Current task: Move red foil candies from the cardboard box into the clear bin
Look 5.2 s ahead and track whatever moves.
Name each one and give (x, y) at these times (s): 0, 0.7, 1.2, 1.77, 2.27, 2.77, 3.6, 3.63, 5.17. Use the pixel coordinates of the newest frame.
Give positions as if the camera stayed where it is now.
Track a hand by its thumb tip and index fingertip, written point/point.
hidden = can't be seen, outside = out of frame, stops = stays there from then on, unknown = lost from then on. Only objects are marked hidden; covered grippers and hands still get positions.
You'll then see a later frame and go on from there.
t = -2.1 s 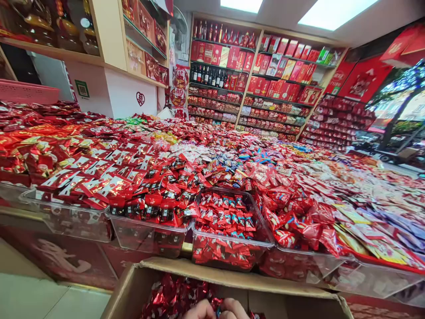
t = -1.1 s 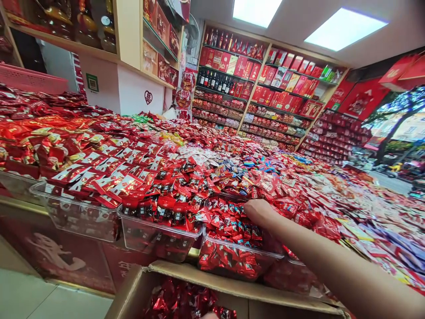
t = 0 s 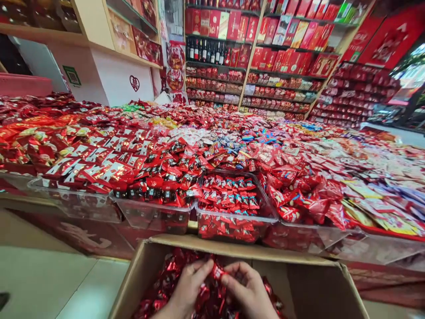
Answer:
red foil candy with white patch: (217, 272) (221, 277) (217, 282) (211, 207) hidden hidden hidden hidden hidden
left hand: (212, 264)/(212, 280) (217, 270)/(219, 259) (215, 290)/(217, 266) (218, 280)/(218, 277) (215, 278)/(217, 276) (215, 279)/(216, 269) (220, 280)/(219, 288) (219, 278)/(219, 288) unknown
right hand: (222, 281)/(223, 280) (227, 293)/(221, 290) unknown

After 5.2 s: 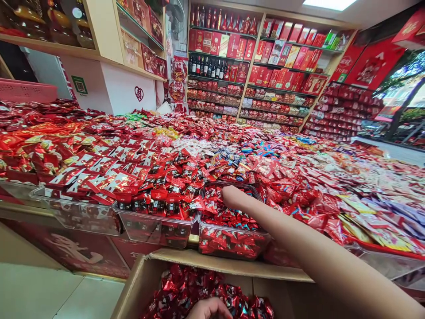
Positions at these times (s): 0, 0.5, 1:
right hand: (226, 199)/(225, 203) outside outside/(223, 310)

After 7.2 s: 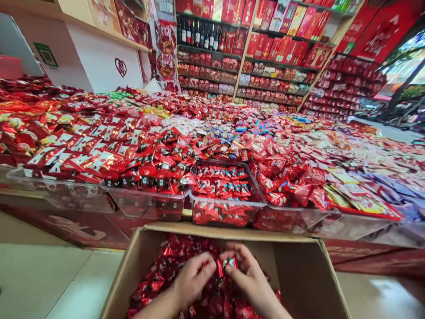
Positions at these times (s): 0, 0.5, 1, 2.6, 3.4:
red foil candy with blue patch: (226, 264) (222, 267) (246, 225) hidden hidden
left hand: (217, 269)/(214, 280) (218, 266)/(216, 278) (214, 268)/(219, 282) (208, 279)/(217, 268) (210, 281)/(219, 273)
right hand: (226, 269)/(225, 251) (226, 268)/(230, 256) (253, 230)/(245, 216) (225, 200)/(220, 200) (227, 206)/(224, 204)

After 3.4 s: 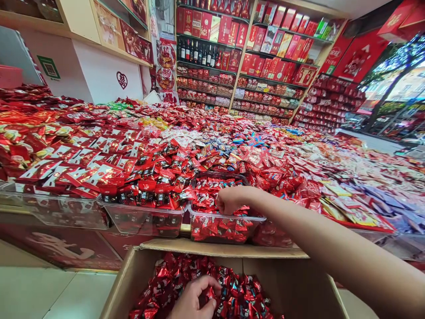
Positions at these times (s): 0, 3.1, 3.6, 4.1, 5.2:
right hand: (228, 220)/(225, 217) (210, 227)/(210, 213) (211, 215)/(209, 211) (201, 221)/(199, 206) (223, 204)/(223, 202)

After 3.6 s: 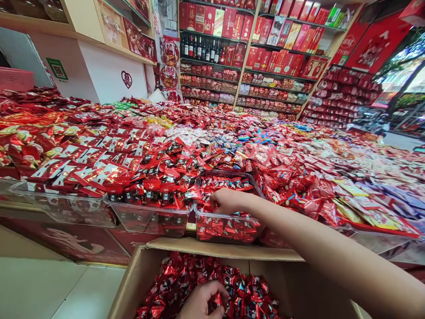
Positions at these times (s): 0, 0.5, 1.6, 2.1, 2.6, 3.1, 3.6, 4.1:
red foil candy: (216, 300) (215, 297) (216, 295) (216, 297) (216, 297) (215, 295) (222, 282) (225, 290)
left hand: (216, 311)/(228, 302) (217, 308)/(227, 299) (217, 308)/(227, 299) (217, 308)/(228, 300) (217, 307)/(227, 299) (218, 304)/(228, 296) (223, 294)/(224, 274) (227, 300)/(229, 279)
right hand: (217, 214)/(215, 210) (206, 220)/(204, 205) (229, 203)/(229, 201) (228, 226)/(227, 224) (222, 239)/(227, 229) (223, 219)/(219, 210) (224, 212)/(223, 207) (231, 297)/(232, 300)

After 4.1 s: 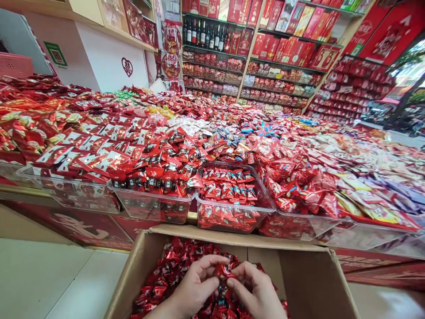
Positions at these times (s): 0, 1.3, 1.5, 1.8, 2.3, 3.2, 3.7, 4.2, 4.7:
red foil candy: (224, 272) (205, 195) (202, 195) hidden hidden hidden hidden hidden hidden
red foil candy: hidden hidden hidden hidden hidden (222, 261) (223, 261) (232, 176) hidden
red foil candy with blue and white print: hidden hidden hidden hidden hidden hidden hidden (215, 268) (216, 279)
left hand: (225, 280)/(227, 262) (221, 278)/(222, 268) (222, 282)/(223, 270) unknown
right hand: (229, 277)/(230, 281) (207, 200)/(208, 193) (206, 203)/(205, 197) (219, 183)/(218, 181) (225, 283)/(213, 268) (228, 263)/(227, 259) (225, 264)/(226, 263) (235, 180)/(230, 181) (222, 177)/(220, 178)

